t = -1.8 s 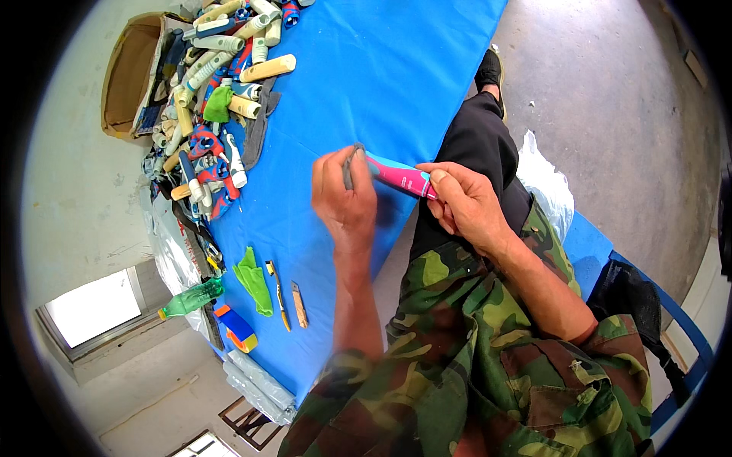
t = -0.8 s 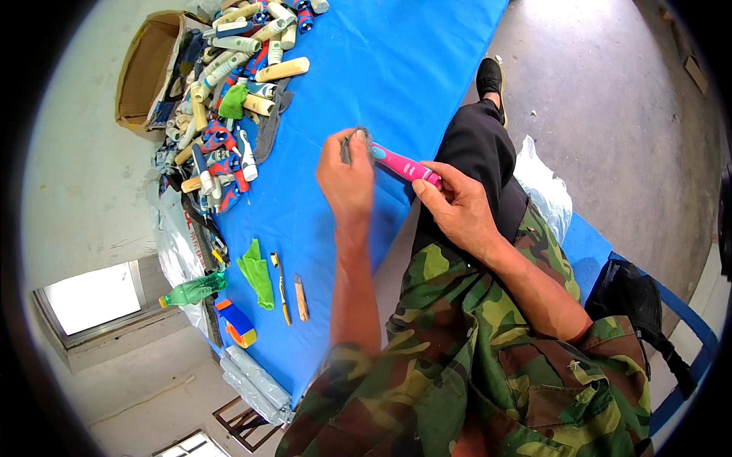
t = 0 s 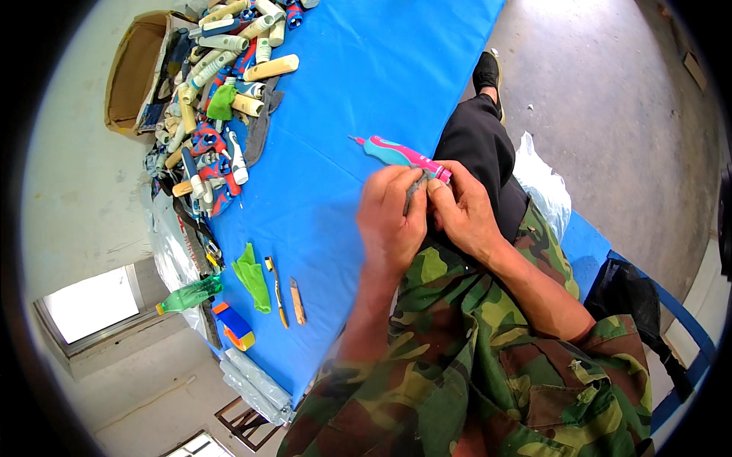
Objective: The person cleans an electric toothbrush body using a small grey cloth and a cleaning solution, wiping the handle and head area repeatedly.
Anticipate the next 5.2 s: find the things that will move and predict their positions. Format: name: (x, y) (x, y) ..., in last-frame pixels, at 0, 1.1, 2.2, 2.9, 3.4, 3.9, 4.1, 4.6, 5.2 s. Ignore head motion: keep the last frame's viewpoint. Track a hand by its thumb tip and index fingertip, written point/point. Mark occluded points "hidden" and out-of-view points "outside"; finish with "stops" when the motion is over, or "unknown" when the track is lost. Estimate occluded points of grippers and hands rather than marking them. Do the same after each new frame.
pink and turquoise electric toothbrush handle: (403, 158) (408, 159) (402, 167) (394, 170) (389, 177) (388, 177) (390, 181) stops
small grey cloth: (413, 191) (363, 144) (382, 162) (339, 151) (336, 183) (393, 196) (373, 191) (372, 198) (367, 198)
left hand: (415, 183)/(416, 172) (369, 136)/(366, 132) (388, 154)/(384, 147) (348, 138)/(344, 136) (339, 171)/(335, 161) (391, 196)/(393, 180) (377, 188)/(376, 174) (372, 190)/(370, 177) (373, 191)/(370, 179)
right hand: (432, 182)/(427, 174) (428, 179)/(426, 186) (418, 197)/(422, 178) (415, 204)/(418, 172) (417, 209)/(414, 175) (416, 211)/(419, 183) (415, 209)/(418, 182) (415, 210)/(416, 179) (413, 204)/(418, 185)

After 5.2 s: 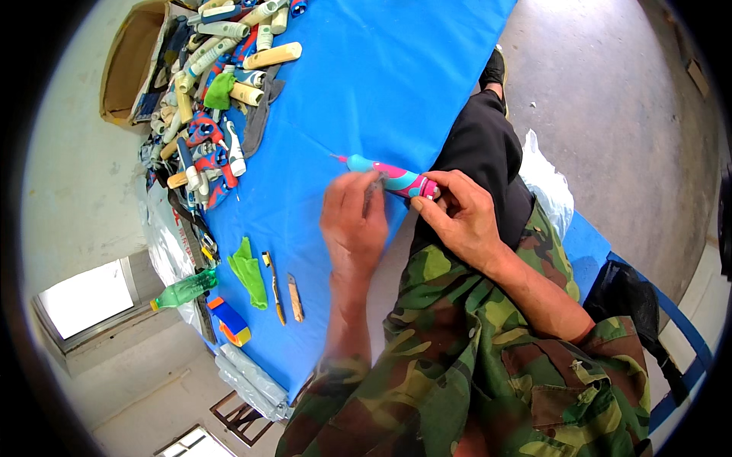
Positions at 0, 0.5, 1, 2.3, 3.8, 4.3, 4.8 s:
pink and turquoise electric toothbrush handle: (393, 178) (392, 179) (395, 196) (411, 183) (425, 168) (428, 165) (432, 160)
small grey cloth: (371, 193) (334, 175) (335, 176) (360, 168) (379, 147) (380, 143) (381, 140)
left hand: (376, 186)/(374, 173) (337, 171)/(336, 163) (340, 172)/(340, 164) (356, 167)/(356, 154) (372, 155)/(371, 141) stops
right hand: (418, 200)/(423, 181) (418, 205)/(423, 184) (420, 221)/(426, 198) (442, 206)/(443, 185) (465, 174)/(445, 174) (474, 167)/(451, 160) (463, 170)/(454, 168)

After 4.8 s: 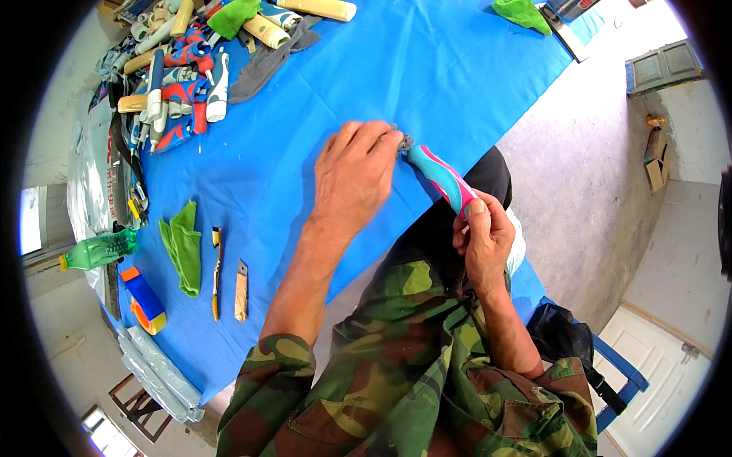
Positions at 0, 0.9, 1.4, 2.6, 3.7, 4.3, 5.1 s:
small grey cloth: (405, 144) (410, 136) (439, 156) (515, 208) (522, 192) (445, 143) (484, 168)
left hand: (388, 152)/(395, 137) (389, 147)/(397, 128) (397, 161)/(406, 142) (446, 202)/(460, 190) (455, 197)/(468, 182) (400, 138)/(401, 127) (428, 161)/(437, 147)
right hand: (474, 199)/(459, 194) (482, 193)/(465, 215) (474, 191)/(455, 207) (471, 187)/(453, 211) (480, 180)/(462, 211) (476, 184)/(440, 202) (477, 185)/(448, 200)

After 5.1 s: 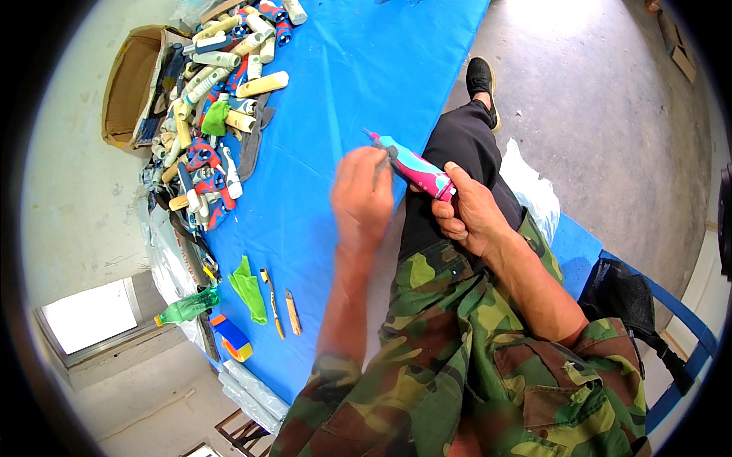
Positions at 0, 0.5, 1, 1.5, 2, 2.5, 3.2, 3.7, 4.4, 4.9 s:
pink and turquoise electric toothbrush handle: (416, 168) (417, 167) (423, 167) (428, 171) (415, 202) (406, 233) (414, 234) (412, 234) stops
small grey cloth: (383, 163) (386, 179) (408, 173) (349, 180) stops
left hand: (385, 166)/(382, 153) (383, 186)/(381, 173) (403, 180)/(404, 164) (328, 167)/(312, 155) (363, 179)/(373, 170) (382, 210)/(381, 199) (389, 220)/(392, 213) (386, 219)/(391, 214) (385, 221)/(385, 215) (376, 220)/(377, 214)
right hand: (449, 165)/(423, 191) (447, 160)/(419, 196) (450, 162)/(438, 196) (459, 165)/(446, 206) (445, 192)/(437, 236) (405, 234)/(389, 237) (414, 236)/(402, 241) (412, 237)/(401, 242) (411, 237)/(393, 233) (410, 244)/(392, 235)

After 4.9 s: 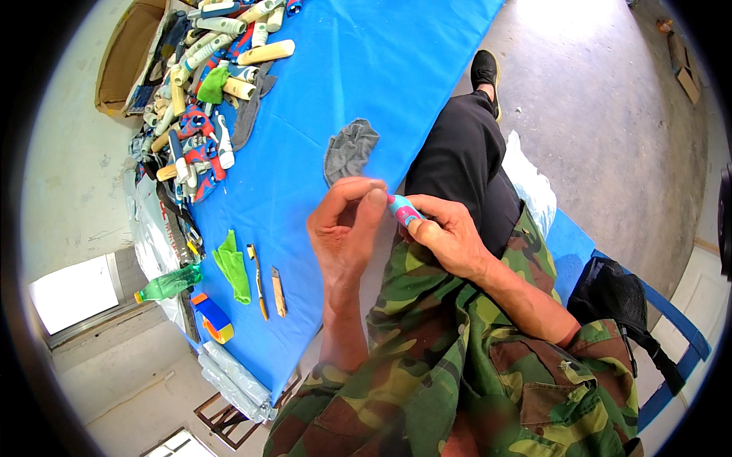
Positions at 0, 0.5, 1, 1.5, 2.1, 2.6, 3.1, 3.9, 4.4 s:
pink and turquoise electric toothbrush handle: (409, 217) (409, 221) (410, 221) (407, 225) (407, 228) (404, 226) (420, 193) (441, 150) (418, 133)
left hand: (378, 194)/(379, 188) (371, 199)/(375, 194) (373, 201)/(385, 195) (350, 197)/(373, 197) (351, 198)/(373, 207) (347, 202)/(368, 202) (321, 170)/(336, 161) (306, 117)/(307, 113) (322, 117)/(319, 113)
right hand: (411, 223)/(392, 214) (406, 227)/(389, 212) (405, 234)/(394, 206) (404, 237)/(395, 209) (404, 240)/(395, 213) (402, 236)/(389, 211) (417, 200)/(405, 191) (439, 134)/(420, 139) (412, 113)/(400, 121)

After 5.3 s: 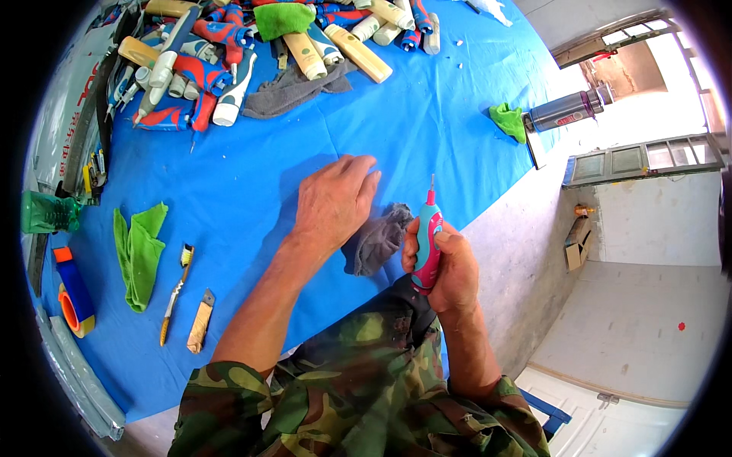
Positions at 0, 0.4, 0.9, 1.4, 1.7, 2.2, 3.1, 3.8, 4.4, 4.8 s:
left hand: (374, 176)/(369, 165) (374, 177)/(370, 167) (373, 176)/(370, 163) (374, 176)/(371, 163) (372, 176)/(370, 164) (372, 176)/(370, 164) (390, 210)/(397, 197) (402, 202)/(399, 210) (406, 209)/(402, 219) (409, 213)/(404, 222)
right hand: (441, 232)/(411, 227) (437, 233)/(407, 225) (421, 239)/(406, 221) (418, 246)/(418, 222) (420, 248)/(425, 223) (410, 253)/(424, 225) (417, 246)/(425, 224) (410, 251)/(404, 230) (414, 262)/(400, 247) (415, 266)/(402, 253)

